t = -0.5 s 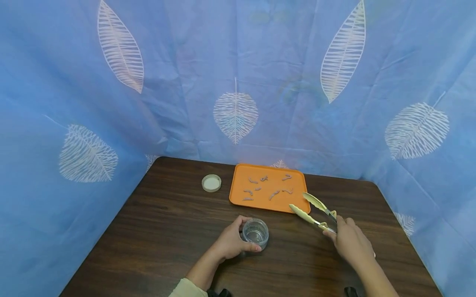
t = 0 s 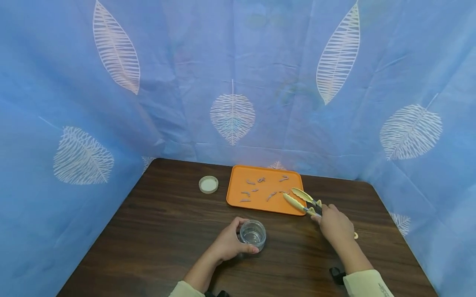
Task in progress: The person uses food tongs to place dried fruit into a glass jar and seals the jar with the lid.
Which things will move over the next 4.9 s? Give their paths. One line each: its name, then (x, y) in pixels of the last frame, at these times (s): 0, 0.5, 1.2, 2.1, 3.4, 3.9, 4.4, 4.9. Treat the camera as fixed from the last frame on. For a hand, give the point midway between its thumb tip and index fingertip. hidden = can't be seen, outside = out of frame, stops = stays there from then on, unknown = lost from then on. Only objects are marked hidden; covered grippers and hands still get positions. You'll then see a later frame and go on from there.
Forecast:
yellow-tipped metal food tongs: (313, 207) (310, 206) (311, 208) (297, 232) (297, 245) (303, 236) (305, 226) (303, 213)
thin curved dried fruit strip: (283, 192) (283, 192) (283, 190) (261, 209) (255, 236) stops
right hand: (324, 212) (320, 210) (322, 214) (305, 236) (304, 248) (312, 240) (316, 229) (310, 215)

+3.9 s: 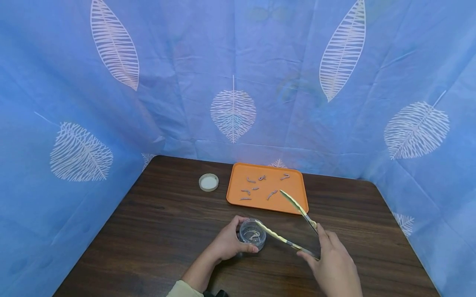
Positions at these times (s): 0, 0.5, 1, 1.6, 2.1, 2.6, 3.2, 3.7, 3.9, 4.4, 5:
yellow-tipped metal food tongs: (303, 236) (306, 226) (304, 213) (295, 207) (295, 208) (295, 208) (293, 209) (291, 220) (293, 226) (292, 241) (291, 243)
long dried fruit strip: (272, 195) (272, 195) (272, 195) (272, 195) (272, 195) (272, 195) (269, 193) (260, 199) (259, 205) (255, 218) (252, 219)
right hand: (313, 240) (317, 229) (311, 215) (306, 211) (304, 213) (304, 213) (302, 214) (300, 224) (300, 230) (299, 243) (299, 244)

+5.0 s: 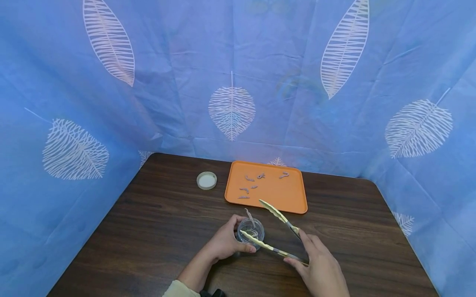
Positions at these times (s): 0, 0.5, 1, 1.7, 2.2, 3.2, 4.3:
yellow-tipped metal food tongs: (290, 243) (297, 206) (284, 202) (277, 203) (279, 204) (289, 219) (300, 242)
short straight dried fruit strip: (243, 197) (243, 197) (243, 197) (243, 197) (243, 198) (246, 209) hidden
right hand: (297, 244) (304, 213) (291, 203) (285, 204) (286, 204) (298, 221) (308, 244)

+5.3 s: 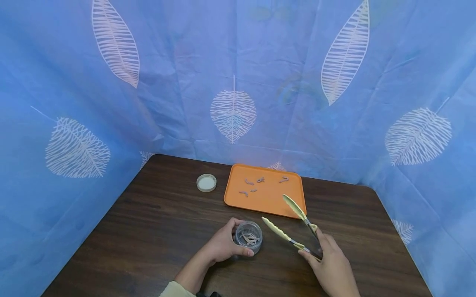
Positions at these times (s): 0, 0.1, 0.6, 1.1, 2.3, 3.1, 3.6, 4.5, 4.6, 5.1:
yellow-tipped metal food tongs: (306, 237) (307, 234) (311, 215) (308, 204) (302, 195) (305, 202) (301, 208) (294, 230) (294, 233) (293, 245)
folded dried fruit strip: (283, 180) (283, 180) (283, 180) (283, 180) (283, 180) (284, 185) (277, 190) (264, 207) (262, 210) (258, 220)
right hand: (314, 240) (316, 237) (321, 219) (316, 207) (312, 199) (313, 205) (309, 213) (302, 234) (302, 236) (302, 250)

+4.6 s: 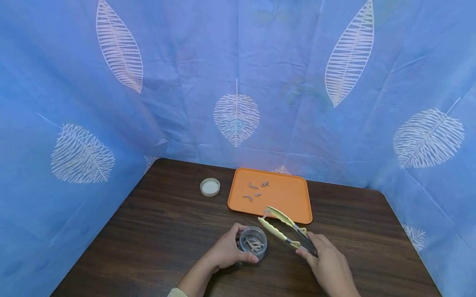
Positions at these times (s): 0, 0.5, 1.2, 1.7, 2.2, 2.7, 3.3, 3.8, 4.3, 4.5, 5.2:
yellow-tipped metal food tongs: (299, 238) (298, 251) (297, 256) (300, 243) (298, 231) (292, 214) (290, 200) stops
folded dried fruit strip: (266, 214) (261, 225) hidden hidden hidden hidden hidden hidden hidden hidden hidden
right hand: (307, 242) (307, 256) (303, 259) (309, 247) (304, 234) (299, 216) (298, 203) stops

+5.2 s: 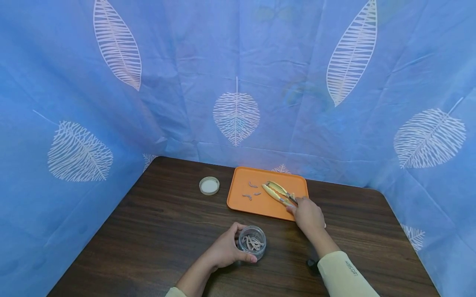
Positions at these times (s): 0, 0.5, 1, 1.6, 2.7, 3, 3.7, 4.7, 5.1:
yellow-tipped metal food tongs: (289, 200) (294, 205) (293, 215) (294, 230) (294, 256) (299, 251) (295, 229) (281, 211) (277, 212)
curled dried fruit piece: (267, 184) (270, 187) (265, 194) (261, 206) hidden hidden hidden hidden hidden
right hand: (297, 204) (301, 209) (301, 219) (303, 235) (303, 260) (307, 255) (304, 234) (289, 216) (286, 217)

